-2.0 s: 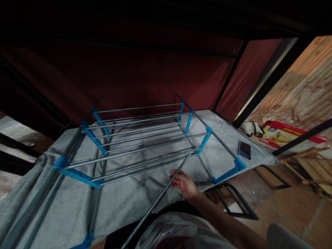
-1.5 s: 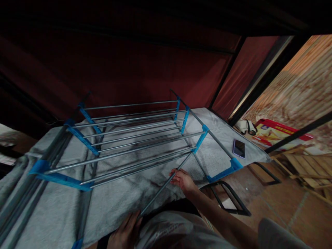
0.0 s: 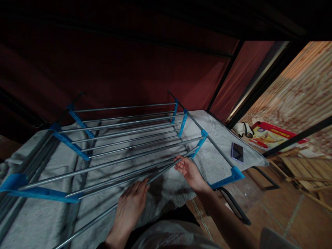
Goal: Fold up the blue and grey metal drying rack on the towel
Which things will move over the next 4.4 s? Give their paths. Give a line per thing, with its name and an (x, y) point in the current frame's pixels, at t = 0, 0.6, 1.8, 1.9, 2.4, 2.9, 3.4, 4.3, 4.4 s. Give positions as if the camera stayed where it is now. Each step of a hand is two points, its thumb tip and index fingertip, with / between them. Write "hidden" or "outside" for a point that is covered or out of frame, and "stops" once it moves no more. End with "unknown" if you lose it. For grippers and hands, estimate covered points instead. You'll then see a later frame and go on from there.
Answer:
grey metal rod: (143, 186) (138, 180) (143, 177) (140, 180) (140, 174) (147, 167) (144, 168) (140, 169) (140, 169)
left hand: (146, 186)/(148, 180) (143, 181)/(146, 174) (61, 217)/(64, 219) (46, 219)/(49, 219) (2, 213)/(45, 195) (15, 197)/(47, 192) (9, 199)/(52, 192) (17, 195)/(41, 195) (18, 194)/(41, 194)
right hand: (181, 158)/(179, 158) (181, 156)/(178, 156) (156, 171)/(149, 169) (156, 171)/(149, 169) (156, 170)/(150, 168) (155, 168)/(150, 165) (131, 181)/(115, 178) (62, 202)/(50, 201) (63, 202)/(50, 200)

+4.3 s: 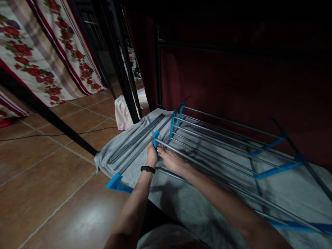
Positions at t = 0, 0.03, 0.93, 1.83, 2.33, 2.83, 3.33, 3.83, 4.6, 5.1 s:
left hand: (151, 137)/(155, 143) (151, 137)/(155, 143) (151, 136)/(158, 143) (152, 137)/(156, 143) (149, 142)/(156, 145) (158, 160)/(157, 153) (153, 146)/(161, 153) stops
right hand: (160, 155)/(156, 149) (160, 155)/(156, 149) (161, 153)/(157, 149) (161, 153)/(158, 148) (168, 171)/(161, 163) (188, 173)/(179, 165) stops

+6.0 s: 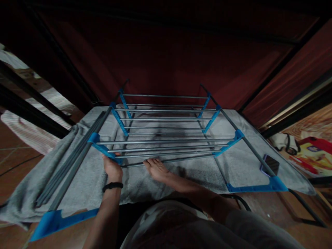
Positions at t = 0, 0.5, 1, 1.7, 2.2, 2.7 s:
right hand: (149, 168)/(144, 164) (145, 165)/(138, 161) (148, 163)/(137, 160) (143, 164)/(138, 160) (140, 164)/(139, 162) (140, 164)/(138, 163)

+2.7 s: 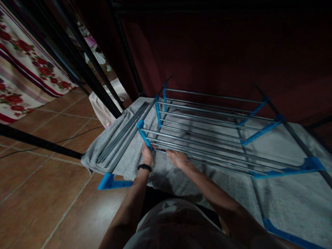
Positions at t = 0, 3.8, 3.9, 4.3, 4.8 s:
right hand: (168, 155)/(166, 154) (167, 150)/(164, 146) stops

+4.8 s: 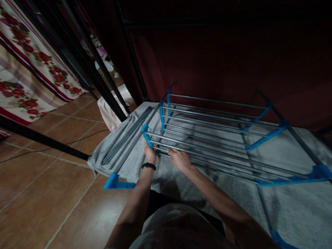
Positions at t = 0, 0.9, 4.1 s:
blue and grey metal drying rack: (205, 139) (205, 139) (210, 133)
left hand: (145, 140)/(152, 145) (145, 140)/(152, 145) (223, 137)/(223, 139)
right hand: (171, 154)/(166, 150) (171, 155)/(166, 150) (254, 144)/(252, 139)

